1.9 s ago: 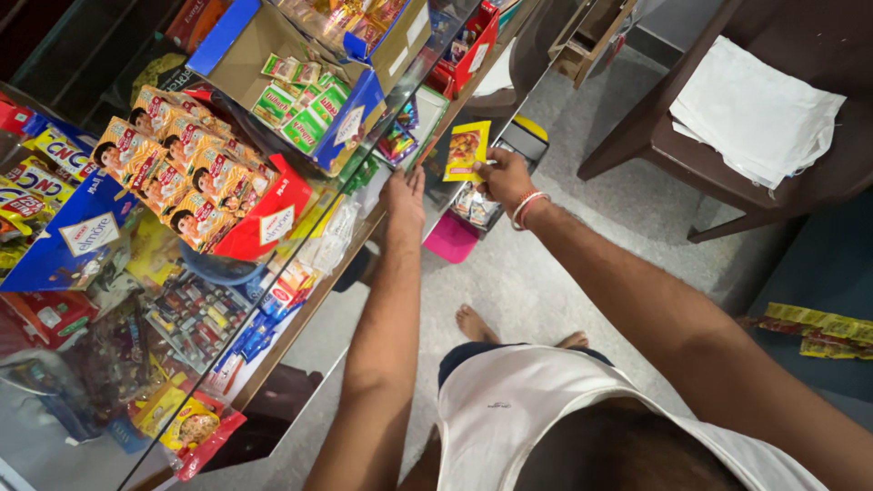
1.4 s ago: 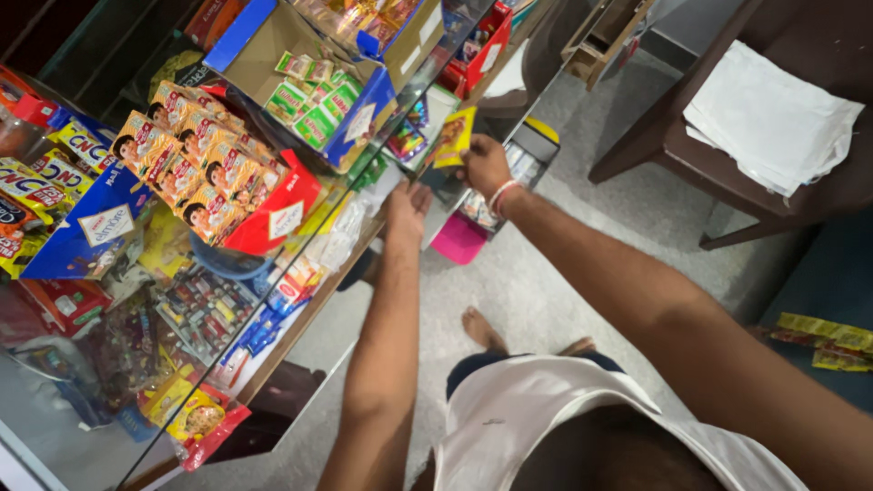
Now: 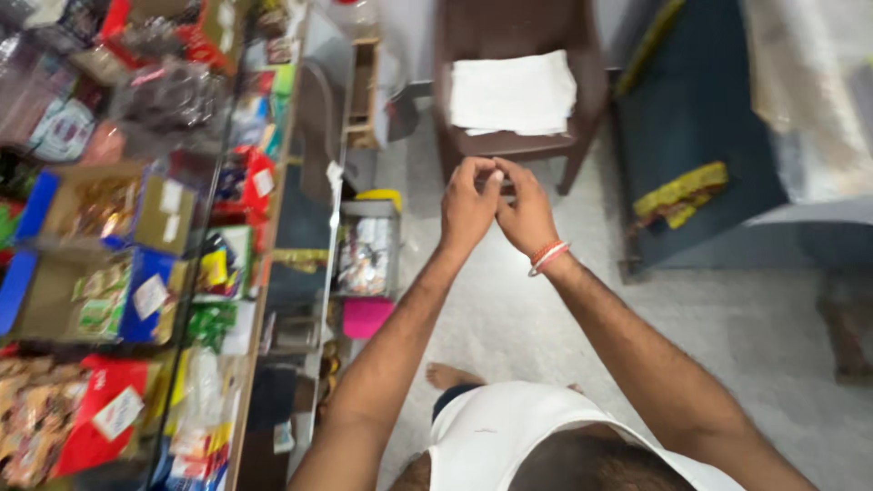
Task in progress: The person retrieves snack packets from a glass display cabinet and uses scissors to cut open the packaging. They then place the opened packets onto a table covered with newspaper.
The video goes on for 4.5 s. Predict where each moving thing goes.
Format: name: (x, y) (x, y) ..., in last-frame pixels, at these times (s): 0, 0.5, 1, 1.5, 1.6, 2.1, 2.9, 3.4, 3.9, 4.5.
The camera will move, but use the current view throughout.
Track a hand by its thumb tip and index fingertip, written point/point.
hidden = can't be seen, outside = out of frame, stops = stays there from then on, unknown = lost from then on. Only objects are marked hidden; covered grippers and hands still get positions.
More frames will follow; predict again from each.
left hand: (497, 176)/(489, 168) (816, 180)/(814, 159) outside outside outside outside outside outside outside outside
right hand: (494, 192)/(497, 163) (784, 191)/(808, 152) outside outside outside outside outside outside outside outside

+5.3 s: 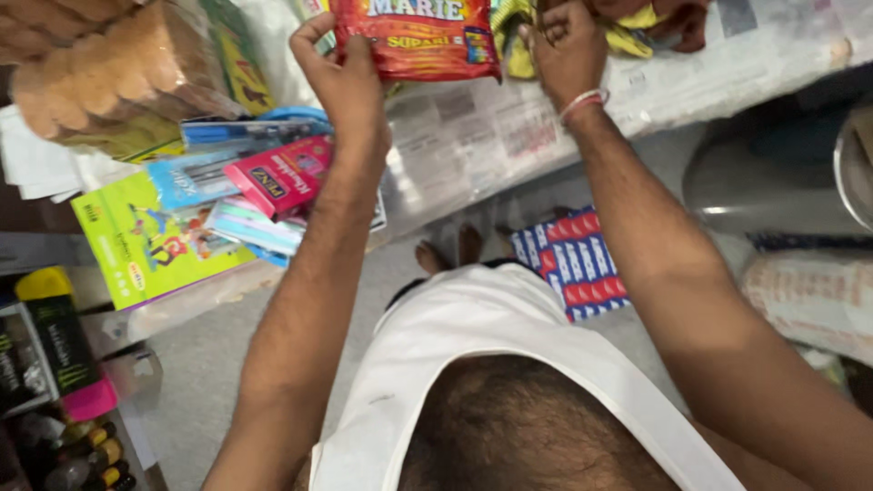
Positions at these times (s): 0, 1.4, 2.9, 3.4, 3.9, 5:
red Marie Supari packet: (416, 27) (438, 76) (467, 41) outside hidden outside
brass-handled scissors: (540, 16) outside outside (511, 16) (500, 44) (493, 50)
left hand: (360, 41)/(333, 25) (422, 105)/(409, 79) (419, 61)/(417, 60) (359, 7)/(359, 14) unknown
right hand: (525, 29)/(550, 29) (510, 26)/(537, 26) outside (499, 12)/outside (492, 55)/(484, 51) (511, 54)/(493, 77)

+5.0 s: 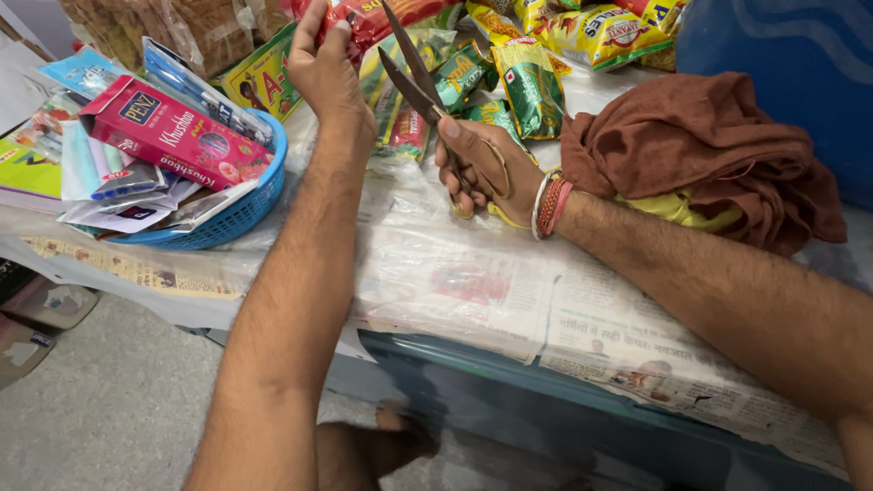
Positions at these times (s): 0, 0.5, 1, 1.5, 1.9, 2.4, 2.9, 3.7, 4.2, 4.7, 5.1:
red Marie Supari packet: (375, 14) (430, 32) (442, 47) (445, 51) (447, 51) (449, 55) (450, 56) (451, 60) (453, 59) (455, 64) (461, 64)
brass-handled scissors: (441, 116) (450, 108) (452, 104) (454, 107) (454, 109) (453, 105) (452, 108) (455, 112) stops
left hand: (341, 24)/outside (368, 27)/(363, 12) (391, 41)/(386, 8) (406, 45)/(391, 6) (402, 43)/(389, 9) (408, 51)/(399, 9) (408, 53)/(398, 9) (411, 61)/(405, 2) (415, 64)/outside (419, 64)/(413, 2) (419, 67)/(414, 2)
right hand: (451, 118)/(444, 164) (452, 120)/(451, 158) (455, 119)/(449, 151) (450, 122)/(450, 150) (442, 135)/(453, 152) (459, 119)/(449, 145) (446, 133)/(449, 147) (447, 132)/(454, 152) (450, 128)/(452, 149) (447, 130)/(454, 152) (453, 123)/(449, 149)

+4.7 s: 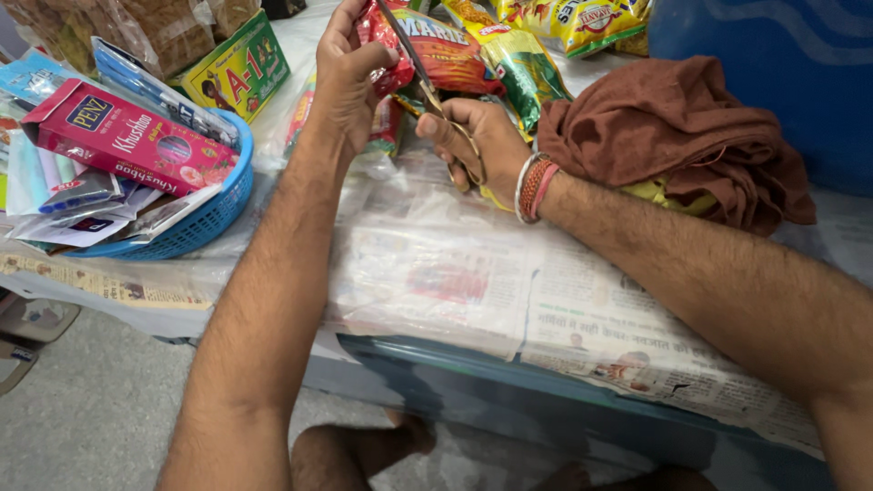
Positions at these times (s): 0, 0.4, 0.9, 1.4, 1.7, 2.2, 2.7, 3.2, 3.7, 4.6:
red Marie Supari packet: (430, 50) (435, 51) (441, 55) (449, 72) (449, 72) (449, 72) (449, 69) (454, 70) (450, 61) (405, 46)
brass-handled scissors: (431, 97) (435, 96) (435, 91) (423, 108) (405, 151) (421, 143) (436, 155) stops
narrow red wrapper end piece: hidden hidden hidden (352, 53) (292, 39) (286, 66) (279, 95) stops
left hand: (392, 52)/outside (393, 55)/outside (388, 54)/outside (350, 45)/(351, 9) (310, 34)/(286, 13) (303, 52)/(269, 4) (387, 49)/(372, 44) (418, 71)/(403, 63) (426, 72)/(409, 77) (352, 28)/(361, 50)
right hand: (422, 120)/(433, 142) (428, 112)/(427, 139) (432, 108)/(425, 135) (412, 145)/(428, 149) (417, 180)/(420, 152) (436, 178)/(442, 147) (452, 135)/(455, 119) (478, 44)/(499, 24) (474, 48)/(500, 52) (464, 39)/(466, 54)

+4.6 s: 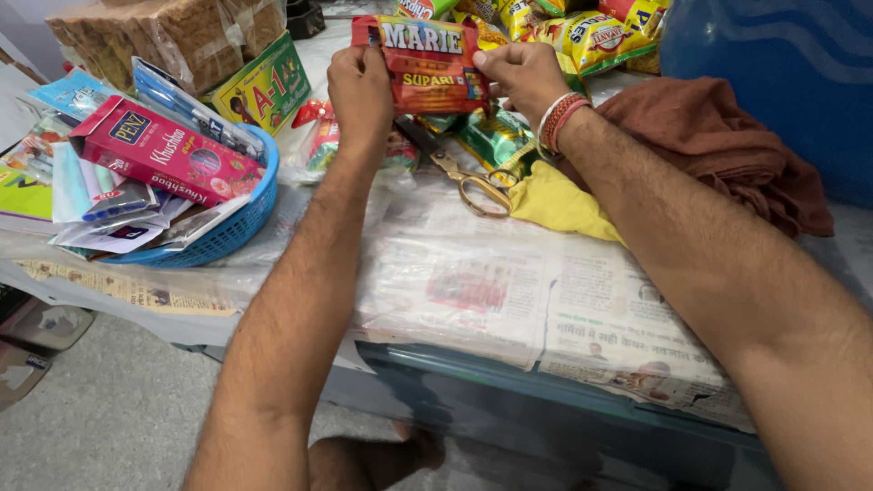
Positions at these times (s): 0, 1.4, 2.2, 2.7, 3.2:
red Marie Supari packet: (423, 64) (488, 69) (513, 86) stops
strip of shiny rainbow sachets: hidden (357, 41) (397, 30) (466, 15) (445, 38)
left hand: (370, 46)/(378, 67) (294, 33)/(317, 58) (309, 37)/(290, 14) (455, 48)/(431, 15) (378, 8)/outside
right hand: (478, 56)/(479, 71) (519, 25)/(561, 1) outside unknown

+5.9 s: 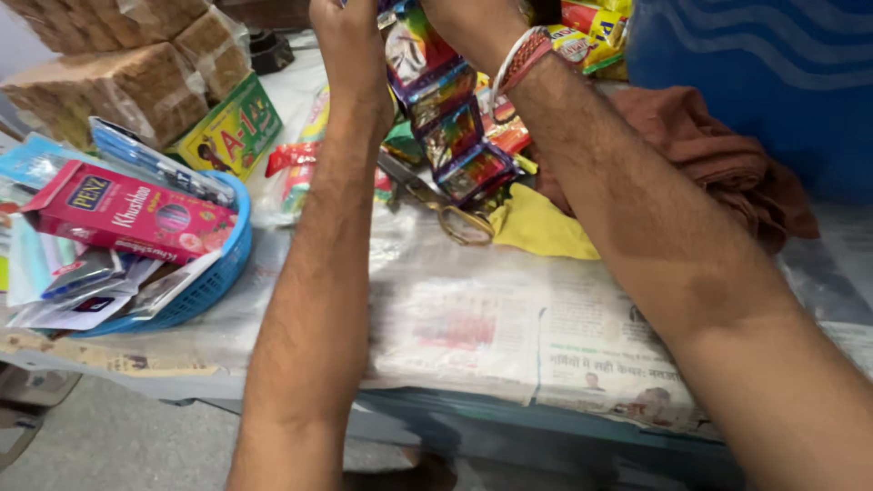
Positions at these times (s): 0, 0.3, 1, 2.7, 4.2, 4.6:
strip of shiny rainbow sachets: (436, 95) (426, 83) (405, 67) (414, 85) (251, 86) (271, 120)
left hand: outside/(370, 4) outside outside outside/(318, 4) (246, 23)/(236, 13) (276, 87)/(272, 69)

